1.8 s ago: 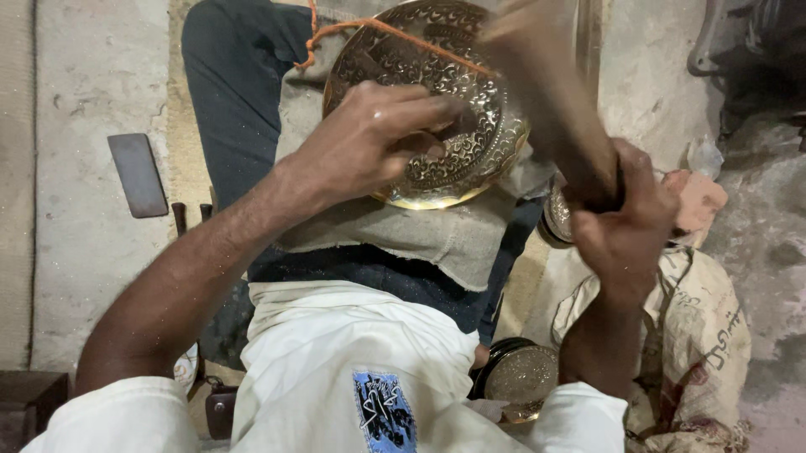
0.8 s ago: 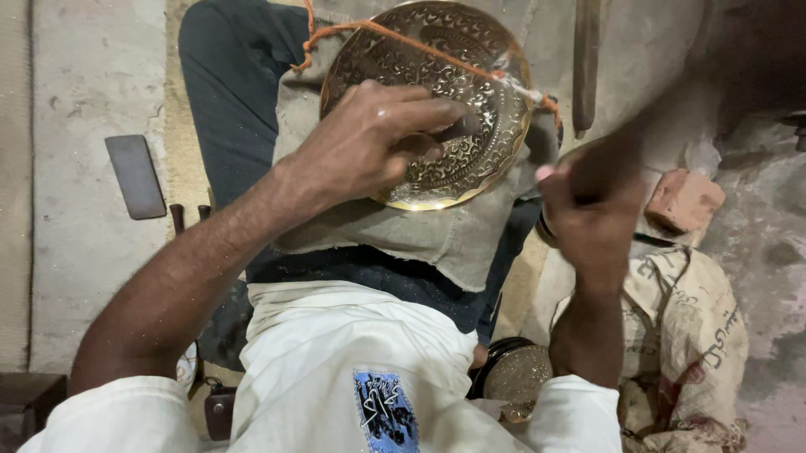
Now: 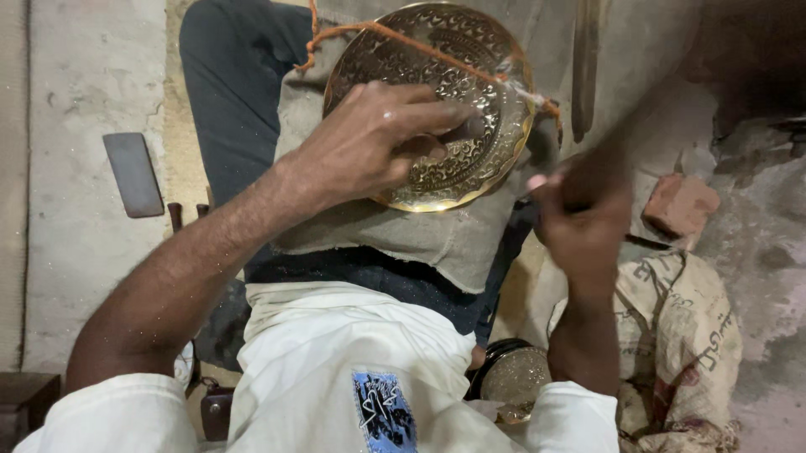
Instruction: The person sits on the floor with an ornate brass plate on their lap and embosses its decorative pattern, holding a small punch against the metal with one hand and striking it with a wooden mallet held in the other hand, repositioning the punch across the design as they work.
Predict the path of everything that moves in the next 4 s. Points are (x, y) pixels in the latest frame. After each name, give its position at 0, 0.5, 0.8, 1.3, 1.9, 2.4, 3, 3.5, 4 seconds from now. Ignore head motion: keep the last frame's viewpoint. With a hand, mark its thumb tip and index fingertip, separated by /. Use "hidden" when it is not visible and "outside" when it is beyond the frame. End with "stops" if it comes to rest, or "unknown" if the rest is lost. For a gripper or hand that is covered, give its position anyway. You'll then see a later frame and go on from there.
wooden mallet: (661, 107) (622, 119) (500, 129) (509, 134) (682, 121) (678, 123) (604, 120) (514, 116) (577, 108)
small metal punch: (469, 121) (466, 121) (467, 123) (468, 126) (470, 130) (469, 129) (430, 98) (440, 98) (446, 102)
left hand: (437, 149)/(468, 114) (438, 151)/(466, 117) (438, 150)/(458, 137) (434, 153)/(460, 138) (431, 153)/(466, 129) (431, 155)/(465, 133) (413, 117)/(443, 94) (426, 125)/(443, 87) (422, 133)/(436, 92)
right hand: (556, 178)/(589, 162) (553, 187)/(580, 179) (554, 206)/(560, 173) (550, 210)/(560, 175) (556, 182)/(575, 178) (547, 190)/(562, 194) (540, 215)/(572, 181) (530, 244)/(546, 214) (527, 223)/(532, 202)

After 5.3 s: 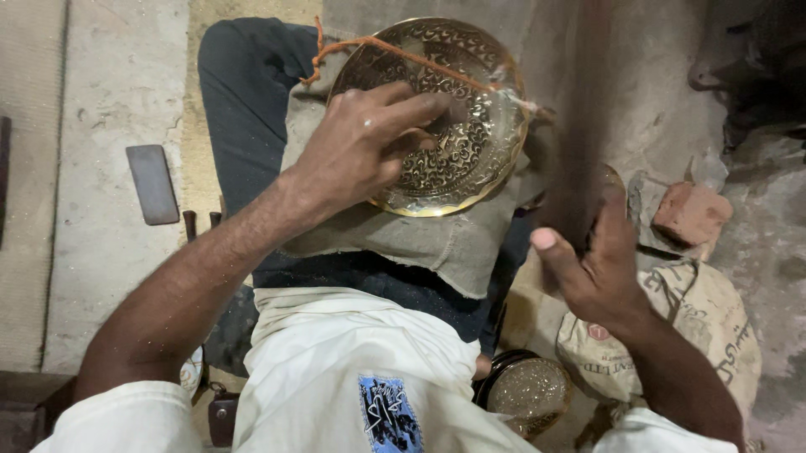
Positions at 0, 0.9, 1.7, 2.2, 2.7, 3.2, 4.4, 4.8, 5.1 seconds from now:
wooden mallet: (582, 132) (511, 132) (555, 121) (646, 130) (656, 144) (544, 138) (644, 111) (565, 111) (540, 130)
small metal punch: (453, 109) (445, 117) (441, 114) (444, 115) (446, 119) (451, 120) (421, 116) (430, 137) (441, 142)
left hand: (419, 138)/(444, 112) (418, 141)/(439, 110) (417, 139)/(440, 108) (413, 142)/(442, 109) (419, 144)/(442, 113) (412, 142)/(444, 111) (412, 135)/(432, 107) (416, 155)/(438, 127) (412, 161)/(447, 136)
right hand: (546, 223)/(566, 189) (525, 238)/(548, 233) (536, 220)/(558, 181) (540, 224)/(536, 214) (544, 237)/(538, 237) (515, 249)/(532, 212) (571, 188)/(614, 171) (569, 175)/(597, 130) (564, 193)/(583, 151)

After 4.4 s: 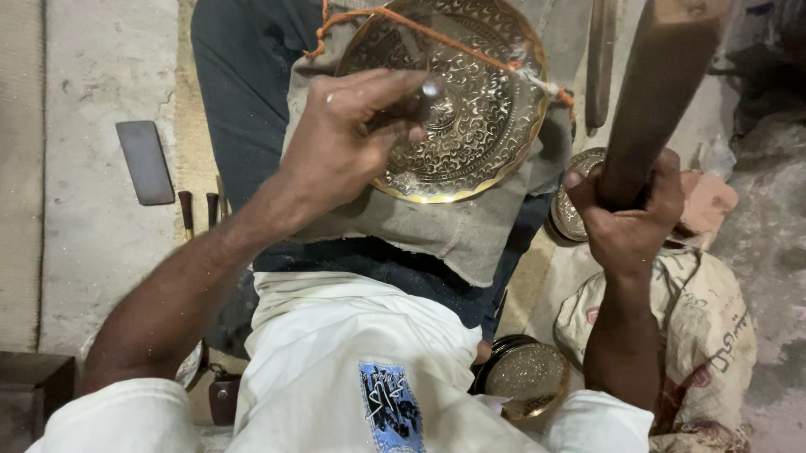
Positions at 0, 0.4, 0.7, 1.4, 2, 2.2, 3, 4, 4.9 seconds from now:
wooden mallet: (655, 94) (574, 93) (547, 113) (524, 125) (520, 127) (566, 127) (514, 119) (618, 118) (656, 131)
small metal punch: (426, 96) (434, 118) (445, 123) (438, 126) (445, 125) (456, 111) (450, 121) (466, 114) (469, 115)
left hand: (416, 115)/(438, 86) (419, 136)/(443, 107) (415, 142)/(452, 117) (417, 139)/(439, 115) (425, 143)/(440, 123) (425, 141)/(452, 108) (432, 148)/(462, 117) (435, 144)/(464, 109) (432, 141)/(464, 111)
right hand: (576, 174)/(620, 157) (574, 160)/(606, 114) (568, 179)/(591, 135) (583, 189)/(591, 142) (560, 189)/(566, 155) (575, 206)/(580, 150) (557, 209)/(571, 161) (560, 185)/(599, 160) (556, 199)/(610, 161)

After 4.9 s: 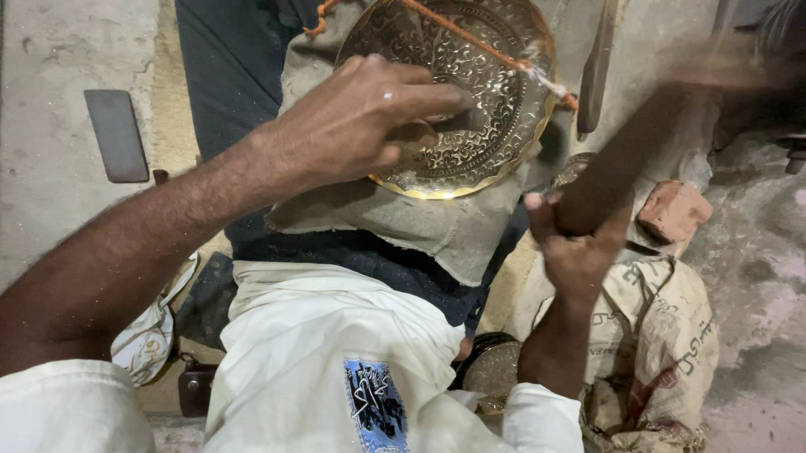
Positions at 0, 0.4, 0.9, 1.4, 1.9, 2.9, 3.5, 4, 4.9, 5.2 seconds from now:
wooden mallet: (642, 141) (578, 118) (684, 152) (567, 115) (627, 96) (617, 93) (478, 97) (469, 103) (640, 107) (493, 123)
small metal punch: (463, 111) (468, 113) (466, 107) (417, 110) (415, 101) (427, 102) (417, 100) (415, 102) stops
left hand: (424, 134)/(458, 106) (432, 138)/(465, 112) (435, 128)/(466, 106) (402, 128)/(425, 101) (412, 137)/(415, 98) (412, 133)/(424, 100) (416, 131)/(424, 105) (417, 134)/(420, 113) (405, 139)/(418, 97) (400, 138)/(413, 111)
right hand: (541, 200)/(596, 167) (542, 210)/(576, 159) (554, 190)/(607, 160) (519, 191)/(573, 159) (562, 154)/(610, 99) (561, 169)/(600, 118) (540, 206)/(545, 153) (529, 206)/(542, 157) (556, 179)/(604, 131) (565, 210)/(570, 161)

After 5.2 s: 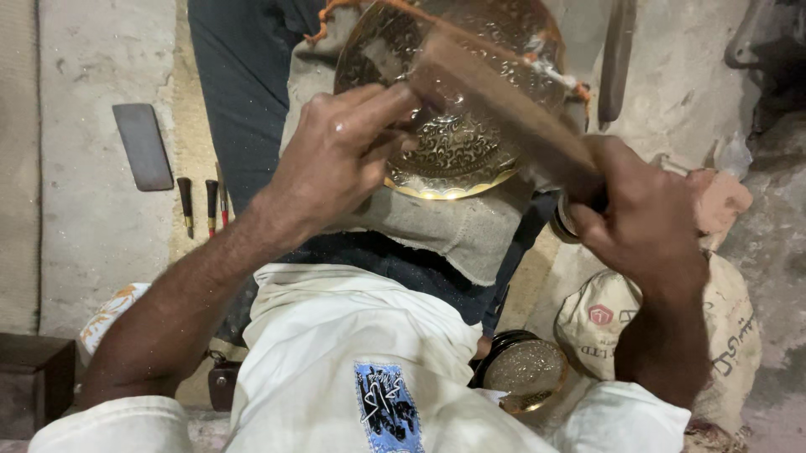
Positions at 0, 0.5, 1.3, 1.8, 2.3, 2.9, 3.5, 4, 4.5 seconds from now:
wooden mallet: (510, 116) (584, 82) (533, 97) (640, 108) (656, 105) (507, 95) (519, 103) (532, 106) (494, 112)
small metal punch: (426, 103) (311, 75) (424, 126) (405, 134) (409, 130) (406, 124) stops
left hand: (413, 136)/(425, 108) (348, 118)/(325, 67) (409, 148)/(428, 119) (398, 148)/(409, 114) (406, 151)/(416, 109) (391, 146)/(410, 106) (385, 154)/(407, 117) (387, 150)/(406, 113) (386, 146)/(402, 121)
right hand: (588, 203)/(592, 152) (521, 151)/(570, 117) (558, 171)/(599, 129) (582, 139)/(600, 91) (604, 147)/(625, 92) (611, 167)/(616, 123) (597, 190)/(612, 142) (591, 186)/(614, 146) (593, 178)/(599, 150)

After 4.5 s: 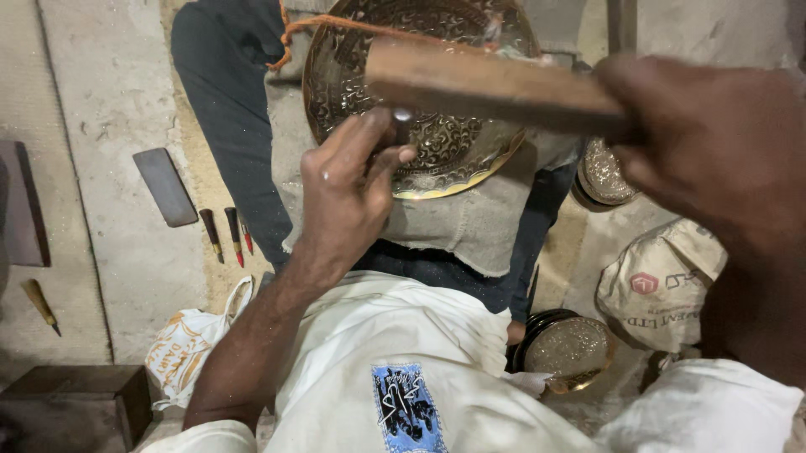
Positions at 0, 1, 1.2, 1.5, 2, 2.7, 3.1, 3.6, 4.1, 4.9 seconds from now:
wooden mallet: (497, 88) (589, 81) (633, 77) (628, 75) (542, 64) (509, 76) (487, 93) (491, 86) (499, 109) (572, 122)
small metal punch: (401, 125) (421, 119) (422, 114) (420, 108) (421, 109) (424, 112) (416, 121) (415, 117) (413, 114) (373, 84)
left hand: (390, 146)/(401, 118) (408, 148)/(425, 111) (404, 137)/(427, 102) (408, 138)/(420, 106) (405, 137)/(425, 102) (382, 137)/(420, 104) (402, 136)/(424, 116) (415, 134)/(427, 113) (413, 143)/(419, 119) (393, 108)/(394, 77)
right hand: (617, 139)/(620, 107) (594, 169)/(636, 114) (571, 145)/(626, 94) (578, 124)/(624, 67) (579, 154)/(582, 92) (564, 169)/(569, 110) (564, 144)/(559, 106) (560, 149)/(563, 117) (579, 169)/(574, 133) (554, 197)/(609, 155)

